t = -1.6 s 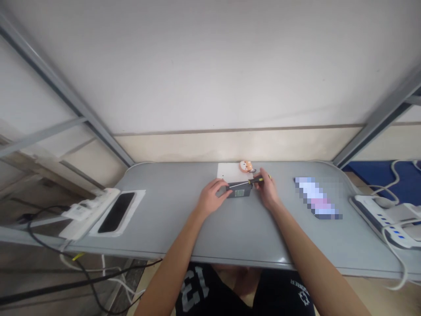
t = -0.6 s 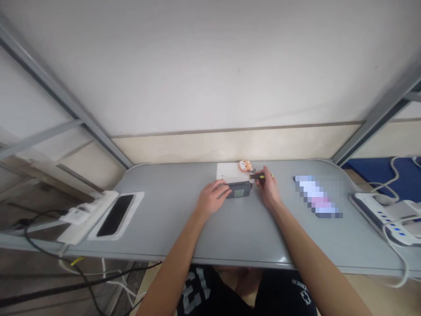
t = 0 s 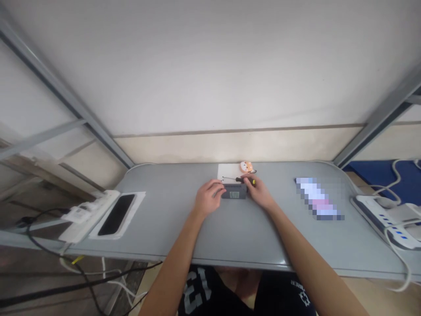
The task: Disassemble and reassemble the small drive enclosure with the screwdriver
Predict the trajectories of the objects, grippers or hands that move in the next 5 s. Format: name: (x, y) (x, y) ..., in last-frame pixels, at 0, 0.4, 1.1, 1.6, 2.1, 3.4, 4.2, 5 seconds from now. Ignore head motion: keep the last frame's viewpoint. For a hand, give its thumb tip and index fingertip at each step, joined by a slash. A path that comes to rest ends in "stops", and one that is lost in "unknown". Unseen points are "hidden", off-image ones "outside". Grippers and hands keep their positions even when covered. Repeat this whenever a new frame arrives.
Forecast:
black and yellow screwdriver: (241, 180) (258, 175) (267, 180) (268, 182) (267, 182) (245, 179) (252, 174) (260, 173)
left hand: (224, 189)/(225, 191) (228, 184)/(231, 186) (242, 189)/(245, 188) (243, 189)/(246, 186) (244, 189)/(245, 188) (209, 174)/(214, 173) (229, 188)/(228, 185) (237, 205)/(237, 184)
right hand: (245, 178)/(242, 179) (267, 169)/(263, 174) (276, 172)/(276, 176) (275, 173)/(275, 176) (275, 172)/(275, 176) (249, 176)/(245, 179) (265, 168)/(255, 173) (273, 166)/(263, 172)

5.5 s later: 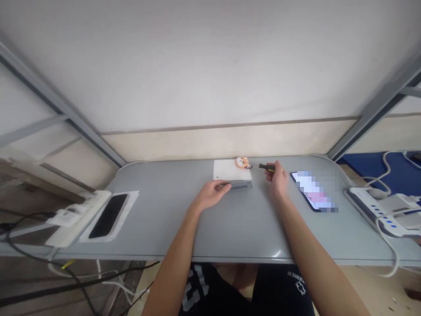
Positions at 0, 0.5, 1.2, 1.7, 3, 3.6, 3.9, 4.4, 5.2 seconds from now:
black and yellow screwdriver: (263, 167) (261, 170) (252, 176) (252, 177) (251, 174) (238, 179) (238, 178) (239, 178) (266, 174)
left hand: (230, 186)/(231, 185) (225, 179)/(227, 192) (221, 181)/(227, 184) (220, 183)/(227, 185) (217, 179)/(223, 175) (215, 183)/(218, 178) (215, 182)/(218, 178) (217, 179)/(218, 179) (236, 184)/(239, 178)
right hand: (277, 160)/(267, 165) (273, 162)/(266, 168) (259, 165)/(253, 173) (260, 165)/(254, 173) (260, 164)/(254, 172) (242, 174)/(239, 177) (243, 174)/(238, 177) (246, 172)/(240, 177) (277, 162)/(271, 170)

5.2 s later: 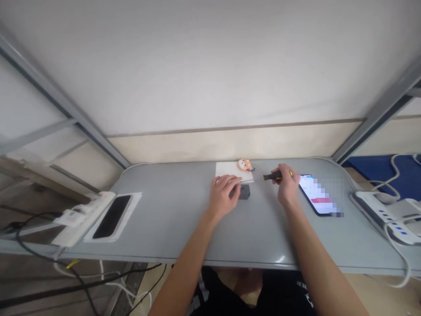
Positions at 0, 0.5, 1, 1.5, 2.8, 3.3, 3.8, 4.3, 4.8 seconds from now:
black and yellow screwdriver: (268, 176) (275, 180) (274, 180) (253, 173) (265, 194) (252, 193) (258, 184) (260, 180) (264, 182)
left hand: (238, 186)/(242, 181) (242, 191)/(245, 186) (242, 192)/(246, 187) (217, 179)/(222, 176) (225, 185)/(229, 187) (226, 184)/(230, 187) (233, 193)/(234, 194) (222, 179)/(224, 181) (221, 180)/(223, 178)
right hand: (280, 164)/(274, 173) (287, 167)/(281, 175) (285, 167)/(278, 175) (260, 168)/(258, 172) (271, 180)/(267, 191) (258, 180)/(254, 190) (270, 173)/(262, 181) (273, 172)/(264, 178) (276, 173)/(268, 179)

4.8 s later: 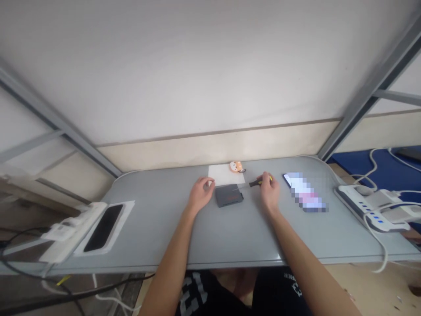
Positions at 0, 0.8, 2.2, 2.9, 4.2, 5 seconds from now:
dark gray drive enclosure: (229, 195) (229, 195) (218, 204) stops
left hand: (213, 183)/(214, 182) (209, 186)/(211, 184) (222, 195)/(230, 193) (223, 195)/(229, 192) (230, 202)/(231, 200) (215, 175)/(216, 178)

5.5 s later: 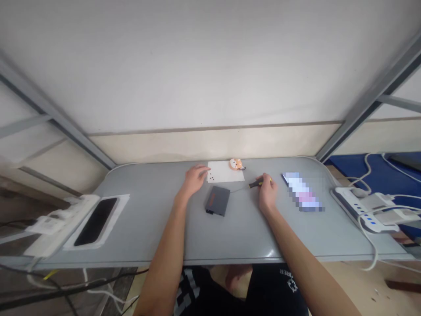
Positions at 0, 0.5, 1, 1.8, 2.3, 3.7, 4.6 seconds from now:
black and yellow screwdriver: (253, 184) (253, 196) (257, 193) (240, 196) (258, 189) (247, 193) (257, 183)
dark gray drive enclosure: (218, 200) (222, 200) stops
dark gray enclosure cover: hidden hidden hidden (236, 200) (251, 197) stops
left hand: (207, 173)/(212, 171) (225, 206)/(222, 185) (224, 214)/(222, 194) (228, 216)/(226, 190) (223, 210)/(224, 192) (230, 205)/(230, 200) (225, 176)/(226, 178)
right hand: (264, 175)/(257, 180) (256, 180)/(255, 190) (265, 178)/(262, 188) (246, 185)/(243, 194) (268, 176)/(261, 186) (255, 183)/(252, 194) (269, 174)/(262, 180)

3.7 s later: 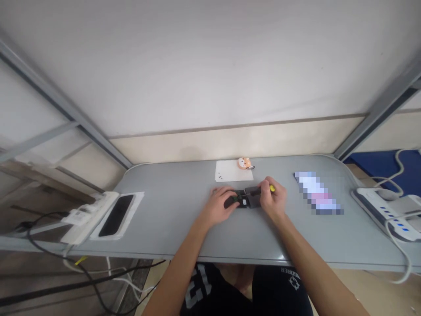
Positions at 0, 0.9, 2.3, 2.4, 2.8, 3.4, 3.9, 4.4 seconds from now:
black and yellow screwdriver: (255, 192) (266, 182) (233, 180) (230, 179) (233, 175) stops
left hand: (238, 203)/(238, 198) (233, 174)/(234, 176) (223, 190)/(227, 194) stops
right hand: (264, 182)/(261, 192) (279, 172)/(271, 178) (231, 169)/(235, 177) (227, 169)/(228, 171) (239, 163)/(234, 164) (242, 158)/(236, 163) (241, 158)/(236, 165) (243, 157)/(240, 164)

